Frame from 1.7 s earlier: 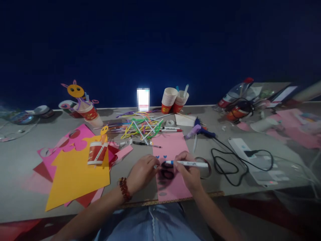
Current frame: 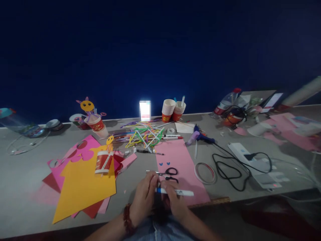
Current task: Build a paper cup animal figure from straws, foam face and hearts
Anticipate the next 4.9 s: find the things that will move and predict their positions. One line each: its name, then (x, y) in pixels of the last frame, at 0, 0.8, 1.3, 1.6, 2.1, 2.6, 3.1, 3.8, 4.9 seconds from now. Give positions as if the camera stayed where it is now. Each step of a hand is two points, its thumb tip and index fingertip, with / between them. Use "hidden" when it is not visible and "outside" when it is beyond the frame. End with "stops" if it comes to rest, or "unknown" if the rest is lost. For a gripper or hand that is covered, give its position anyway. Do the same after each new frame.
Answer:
white marker with blue band: (175, 192) (178, 146) (182, 150) stops
red paper cup figure with small yellow face: (104, 162) (104, 162) (105, 164) (115, 170) (125, 171) stops
roll of white tape: (206, 173) (206, 173) (206, 173) (206, 173) (206, 173) (198, 170) (200, 172) (166, 193) (158, 185)
left hand: (154, 176)/(158, 182) (101, 159)/(92, 153) (102, 163)/(89, 158) (115, 173)/(98, 162) (126, 176)/(114, 166) (129, 175)/(113, 165) (144, 180)/(148, 170) (154, 196)/(157, 203) (145, 176)/(146, 190)
right hand: (162, 180)/(162, 196) (188, 157)/(178, 154) (179, 168)/(172, 165) (176, 169)/(170, 165) (177, 168)/(171, 163) (190, 169)/(186, 166) (200, 182)/(198, 182) (180, 192)/(169, 184) (171, 188)/(169, 191)

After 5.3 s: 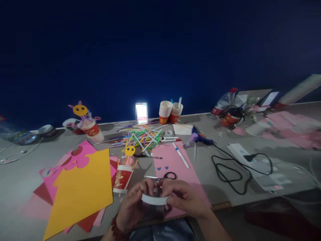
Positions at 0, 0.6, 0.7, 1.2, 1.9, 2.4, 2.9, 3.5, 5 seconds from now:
roll of white tape: (155, 197) (155, 193) (154, 186) (150, 176) (153, 180) (151, 180) (153, 188) (151, 188) hidden
small pink cutout with blue heart: (167, 167) (167, 167) (167, 167) (167, 167) (167, 167) (167, 167) (167, 167) (167, 167) (158, 178)
left hand: (142, 188)/(145, 199) (152, 199)/(156, 202) (153, 196)/(157, 198) (154, 190)/(160, 188) (153, 189)/(159, 186) (150, 189)/(157, 190) (150, 193)/(153, 196) (153, 201)/(159, 197) (155, 175)/(156, 177)
right hand: (168, 200)/(165, 202) (165, 191)/(159, 191) (166, 186)/(162, 184) (163, 186)/(162, 182) (164, 186)/(163, 187) (162, 189)/(162, 194) (183, 183)/(183, 185) (172, 169)/(164, 154) (163, 179)/(164, 181)

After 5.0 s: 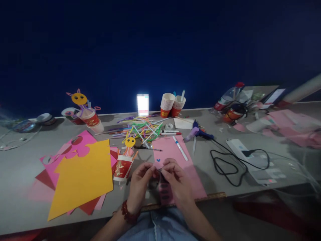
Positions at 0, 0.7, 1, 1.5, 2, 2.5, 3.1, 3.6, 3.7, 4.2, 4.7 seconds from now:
small pink cutout with blue heart: (159, 169) (157, 167) (157, 168) (156, 168) (163, 162) (169, 157) stops
left hand: (155, 166)/(156, 168) (156, 168)/(157, 167) (155, 168)/(154, 170) (155, 168)/(155, 171) (151, 167)/(153, 167) (153, 169)/(157, 167) (154, 175)/(161, 172) (150, 174)/(155, 173) stops
right hand: (163, 170)/(164, 172) (160, 166)/(160, 169) (162, 168)/(160, 169) (158, 169)/(161, 172) (174, 158)/(171, 160) (169, 164)/(166, 165) (162, 172)/(159, 176) (227, 184)/(227, 183) (230, 193)/(229, 193) (227, 205)/(223, 199) (233, 199)/(231, 197)

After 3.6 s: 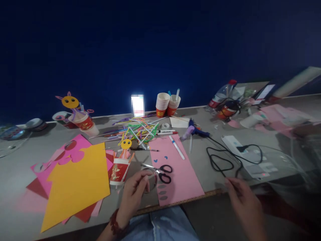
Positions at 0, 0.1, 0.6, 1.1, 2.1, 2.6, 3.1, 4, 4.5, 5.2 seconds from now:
roll of white tape: (149, 180) (149, 180) (149, 180) (149, 180) (148, 175) (148, 172) (148, 173) (149, 169) (151, 171) (142, 170)
left hand: (146, 176)/(152, 174) (148, 177)/(152, 175) (148, 178)/(152, 176) (147, 178)/(151, 176) (147, 187)/(151, 186) (148, 188)/(153, 179) (149, 188)/(153, 175) (150, 181)/(155, 174) (148, 182)/(155, 176) (139, 176)/(143, 174)
right hand: (222, 180)/(222, 179) (225, 189)/(225, 188) (223, 200)/(219, 195) (228, 194)/(227, 191) (160, 173)/(157, 173) (157, 182)/(154, 180) (159, 184)/(155, 180) (160, 178)/(160, 176) (161, 178)/(162, 179) (172, 177)/(171, 181)

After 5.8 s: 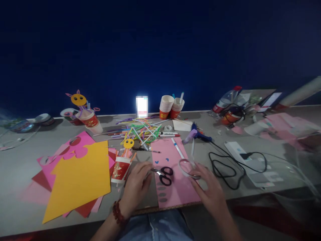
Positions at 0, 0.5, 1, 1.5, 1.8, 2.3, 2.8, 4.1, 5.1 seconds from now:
small pink cutout with blue heart: (156, 162) (157, 162) (159, 165) (162, 168) (159, 175) (154, 172) (156, 173) stops
left hand: (151, 175)/(157, 168) (155, 165)/(158, 162) (155, 164)/(157, 164) (158, 166)/(160, 165) (155, 172)/(158, 169) (153, 169)/(153, 172) (154, 172)/(155, 175) (155, 176)/(154, 181) (153, 176)/(154, 181)
right hand: (191, 179)/(192, 162) (186, 173)/(193, 159) (169, 169)/(172, 155) unknown

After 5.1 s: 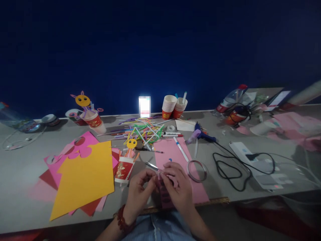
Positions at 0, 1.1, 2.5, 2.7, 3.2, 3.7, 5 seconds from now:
small pink cutout with blue heart: (160, 174) (161, 176) (158, 176) (159, 176) (160, 176) (159, 176) (153, 175)
right hand: (165, 175)/(163, 173) (166, 176)/(164, 179) (162, 180)/(158, 180) (163, 181)/(156, 180) (163, 180)/(158, 183) (162, 181)/(158, 183) (155, 175)/(156, 176)

